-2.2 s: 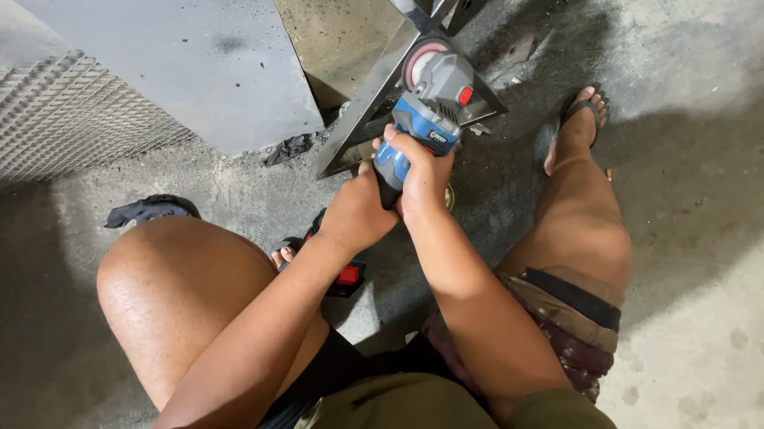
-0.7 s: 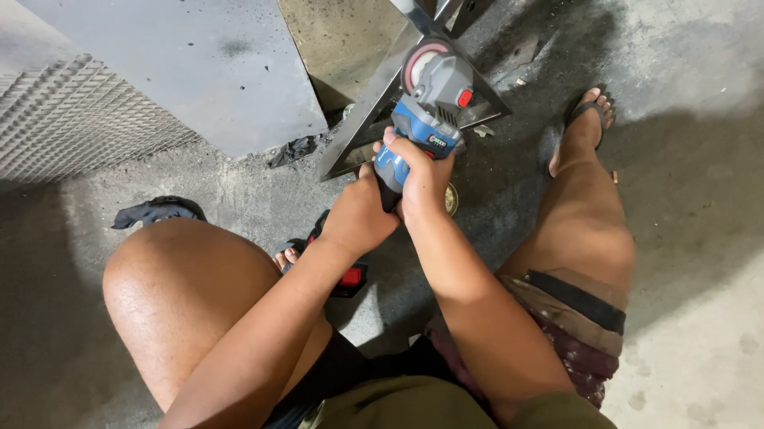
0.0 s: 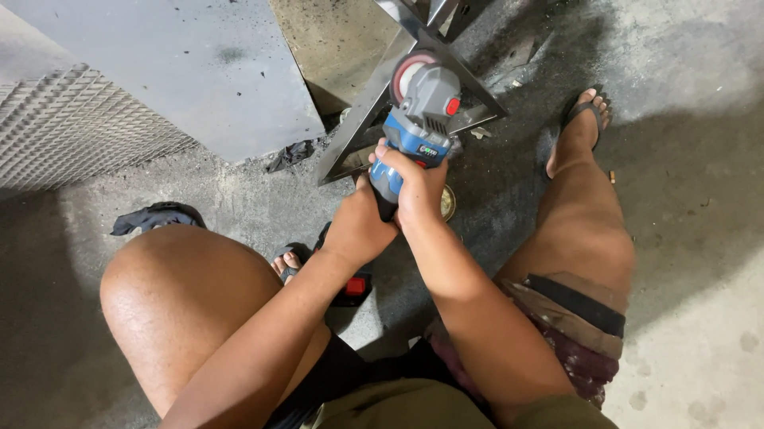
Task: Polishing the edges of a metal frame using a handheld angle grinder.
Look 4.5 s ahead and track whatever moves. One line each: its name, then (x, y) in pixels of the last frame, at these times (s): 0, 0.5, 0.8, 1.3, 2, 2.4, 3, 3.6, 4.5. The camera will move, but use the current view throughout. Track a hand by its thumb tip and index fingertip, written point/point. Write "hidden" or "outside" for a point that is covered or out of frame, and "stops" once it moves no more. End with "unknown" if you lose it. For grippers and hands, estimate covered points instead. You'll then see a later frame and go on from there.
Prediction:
blue and grey angle grinder: (412, 143) (417, 136) (408, 151) (413, 160) (418, 145) (414, 150) (416, 149) (417, 149) (429, 141)
left hand: (400, 214)/(370, 186) (402, 208)/(376, 184) (399, 220)/(371, 200) (400, 233)/(374, 210) (400, 215)/(371, 180) (402, 221)/(375, 195) (405, 219)/(374, 186) (408, 218)/(377, 190) (405, 208)/(380, 172)
right hand: (376, 148)/(401, 134) (379, 143)/(404, 128) (374, 153)/(400, 141) (381, 159)/(424, 148) (385, 140)/(436, 131) (380, 151)/(432, 138) (378, 148)/(429, 140) (381, 145)/(430, 140) (393, 130)/(442, 131)

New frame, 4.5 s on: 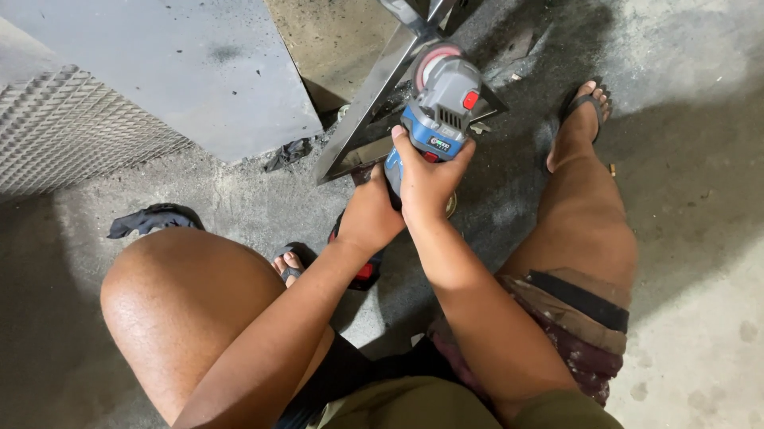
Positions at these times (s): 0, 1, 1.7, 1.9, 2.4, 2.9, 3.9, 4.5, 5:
left hand: (406, 205)/(380, 169) (404, 201)/(375, 166) stops
right hand: (394, 126)/(443, 126) (393, 122)/(442, 120) (396, 116)/(447, 115) (383, 119)/(446, 107) (378, 117)/(457, 114) (394, 121)/(446, 116) (385, 119)/(445, 106) (382, 125)/(444, 105) (382, 120)/(443, 112)

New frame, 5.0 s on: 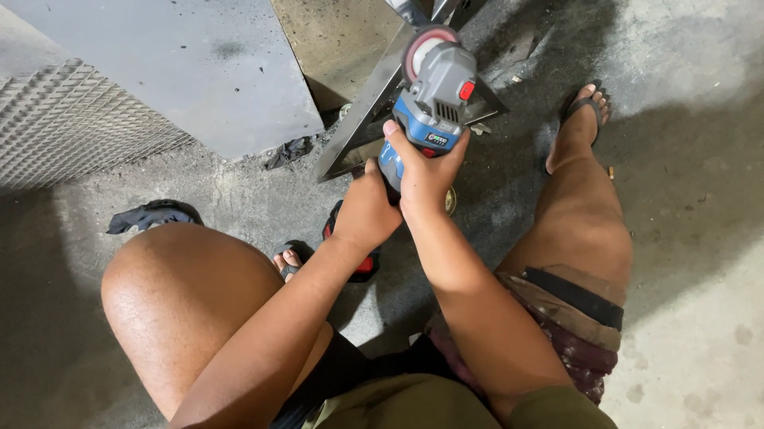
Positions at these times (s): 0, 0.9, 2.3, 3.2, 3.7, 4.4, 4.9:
right hand: (385, 118)/(446, 111) (390, 123)/(427, 114) (382, 118)/(426, 103) (385, 113)/(430, 98) (381, 116)/(428, 100) (385, 114)/(433, 104) (400, 118)/(439, 113)

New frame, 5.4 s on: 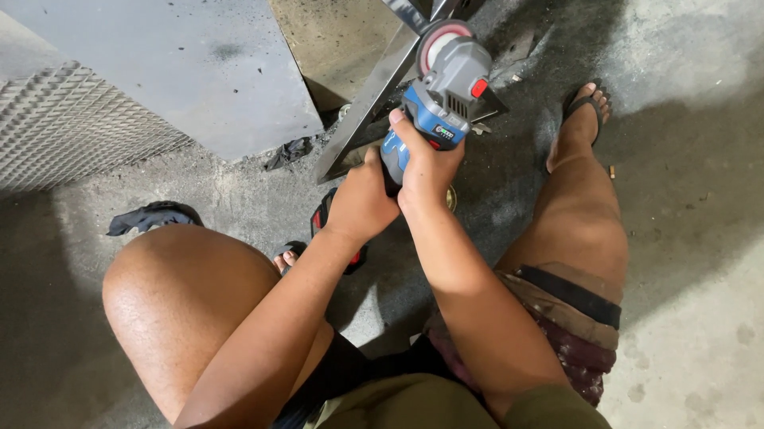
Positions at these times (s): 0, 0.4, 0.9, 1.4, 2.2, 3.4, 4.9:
right hand: (387, 112)/(432, 104) (381, 111)/(430, 98) (387, 110)/(431, 102) (394, 113)/(428, 105) (395, 115)/(434, 113) (388, 126)/(424, 118) (390, 118)/(427, 111)

